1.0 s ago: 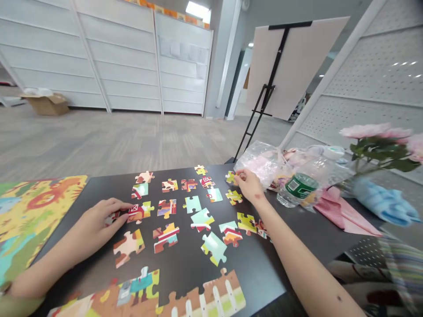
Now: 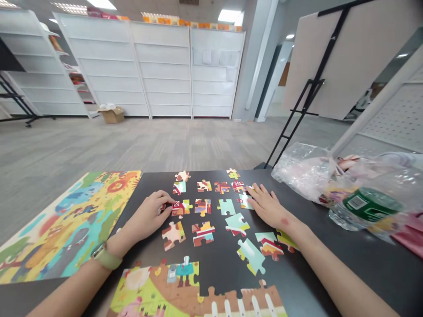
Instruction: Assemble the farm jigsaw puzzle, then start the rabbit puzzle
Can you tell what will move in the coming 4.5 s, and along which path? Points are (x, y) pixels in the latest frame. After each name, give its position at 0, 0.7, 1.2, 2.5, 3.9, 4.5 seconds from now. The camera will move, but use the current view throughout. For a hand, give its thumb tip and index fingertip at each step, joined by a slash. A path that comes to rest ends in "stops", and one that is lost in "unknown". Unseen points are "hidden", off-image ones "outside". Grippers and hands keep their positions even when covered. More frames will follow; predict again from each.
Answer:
cream puzzle piece with one brown spot: (182, 176) (182, 176) (182, 176) (215, 274) (203, 276) (202, 276)
right hand: (249, 198)/(246, 187) (251, 199)/(244, 189) (244, 188)/(238, 184) (234, 281)/(214, 273) (219, 291)/(209, 290) (225, 290)/(205, 293)

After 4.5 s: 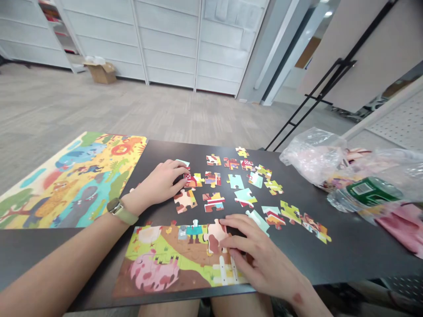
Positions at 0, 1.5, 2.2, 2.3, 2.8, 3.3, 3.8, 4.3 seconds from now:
cream puzzle piece with one brown spot: (217, 237) (220, 231) (226, 229) (230, 231) (217, 230) (216, 230) (224, 208) (186, 159)
left hand: (188, 179)/(190, 176) (187, 179)/(190, 176) (187, 178)/(190, 175) (186, 176)/(190, 172) (204, 236)/(207, 229) (205, 225)/(207, 230) (212, 217)/(214, 205) (179, 169)/(181, 162)
right hand: (236, 249)/(219, 250) (236, 244)/(222, 232) (242, 236)/(233, 233) (245, 231)/(238, 232) (222, 220)/(212, 212) (222, 228)/(214, 229) (231, 203)/(226, 210) (230, 197)/(224, 199)

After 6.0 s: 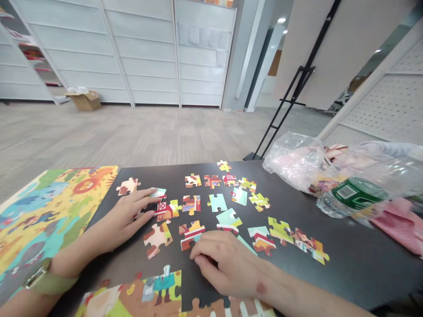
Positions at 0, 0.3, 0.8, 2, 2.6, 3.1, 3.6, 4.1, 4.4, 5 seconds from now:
left hand: (153, 212)/(162, 198) (152, 211)/(162, 199) (153, 211)/(162, 198) (154, 212)/(162, 199) (152, 213)/(161, 199) (153, 215)/(161, 199) (153, 213)/(162, 199) (152, 211)/(162, 199) (149, 208)/(162, 200) (116, 179)/(129, 179)
right hand: (201, 258)/(194, 269) (201, 257)/(194, 268) (201, 258)/(194, 267) (188, 307)/(202, 305) (191, 308)/(203, 305) (192, 303)/(202, 305) (199, 273)/(184, 268) (208, 242)/(197, 247) (210, 241)/(197, 242) (221, 234)/(205, 210)

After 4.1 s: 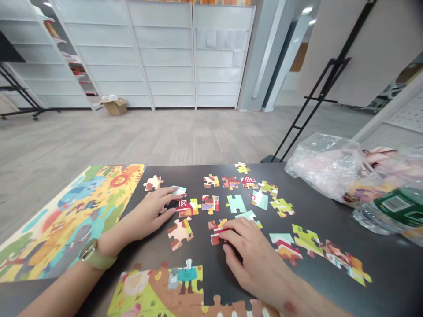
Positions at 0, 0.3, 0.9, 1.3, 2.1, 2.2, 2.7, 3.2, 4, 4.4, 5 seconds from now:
brown and pink cow puzzle piece: hidden hidden (139, 228) (139, 228) (139, 228) (139, 228) (143, 230) (181, 225) (203, 240) (200, 234) (202, 234)
left hand: (174, 208)/(183, 198) (172, 205)/(183, 198) (146, 176)/(157, 177) (150, 178)/(156, 182) (146, 209)/(149, 207) (136, 218)/(140, 214) (135, 238)/(137, 222) (184, 237)/(192, 209) (200, 246)/(211, 230) (194, 233)/(207, 232) (193, 237)/(205, 230)
right hand: (229, 243)/(218, 246) (230, 242)/(217, 242) (242, 237)/(225, 211) (233, 237)/(222, 215) (225, 232)/(224, 227) (223, 232)/(224, 228) (230, 230)/(224, 227) (226, 235)/(220, 241) (221, 247)/(209, 234) (229, 237)/(218, 229) (226, 242)/(219, 239)

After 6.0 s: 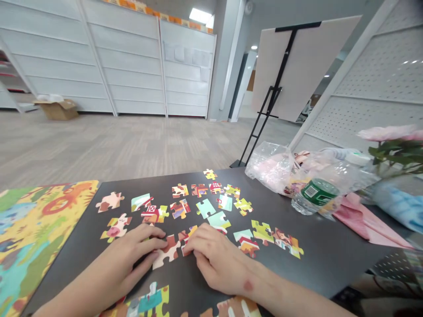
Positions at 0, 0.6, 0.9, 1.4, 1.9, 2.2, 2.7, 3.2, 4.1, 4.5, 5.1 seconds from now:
green puzzle piece with cow leg: (210, 174) (210, 174) (212, 170) (179, 288) (173, 294) (174, 294) (169, 297) stops
left hand: (158, 251)/(170, 250) (156, 249)/(166, 251) (157, 249)/(166, 251) (160, 264)/(170, 268) (161, 299)/(173, 286) (161, 301)/(163, 310) outside/(147, 313) (153, 259)/(164, 241) (157, 260)/(169, 241) (158, 263)/(169, 252) (156, 265)/(171, 252)
right hand: (199, 256)/(182, 260) (205, 171)/(200, 165) (206, 169)/(208, 167) (180, 288)/(188, 276) (186, 295)/(186, 289) (185, 298)/(184, 288) (198, 244)/(188, 256) (207, 218)/(197, 219) (199, 227)/(189, 226) (199, 226)/(189, 226) (182, 195)/(178, 194)

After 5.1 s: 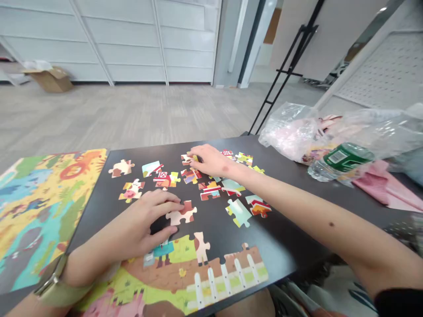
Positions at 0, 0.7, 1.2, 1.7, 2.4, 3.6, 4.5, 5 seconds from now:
spotted cow puzzle piece with yellow edge: (189, 159) (193, 156) (230, 235) (225, 233) (227, 233) (227, 233) (227, 232) (223, 220)
left hand: (176, 222)/(188, 212) (175, 269)/(196, 235) (150, 254)/(187, 233) (146, 252)/(185, 229) (150, 252)/(187, 227) (159, 251)/(190, 231) (219, 272)/(226, 264) (213, 274)/(213, 279)
right hand: (194, 163)/(190, 162) (191, 163)/(189, 157) (233, 254)/(223, 240) (243, 242)/(219, 234) (246, 241)/(225, 241) (237, 240)/(231, 242) (241, 246)/(233, 228) (234, 228)/(224, 210)

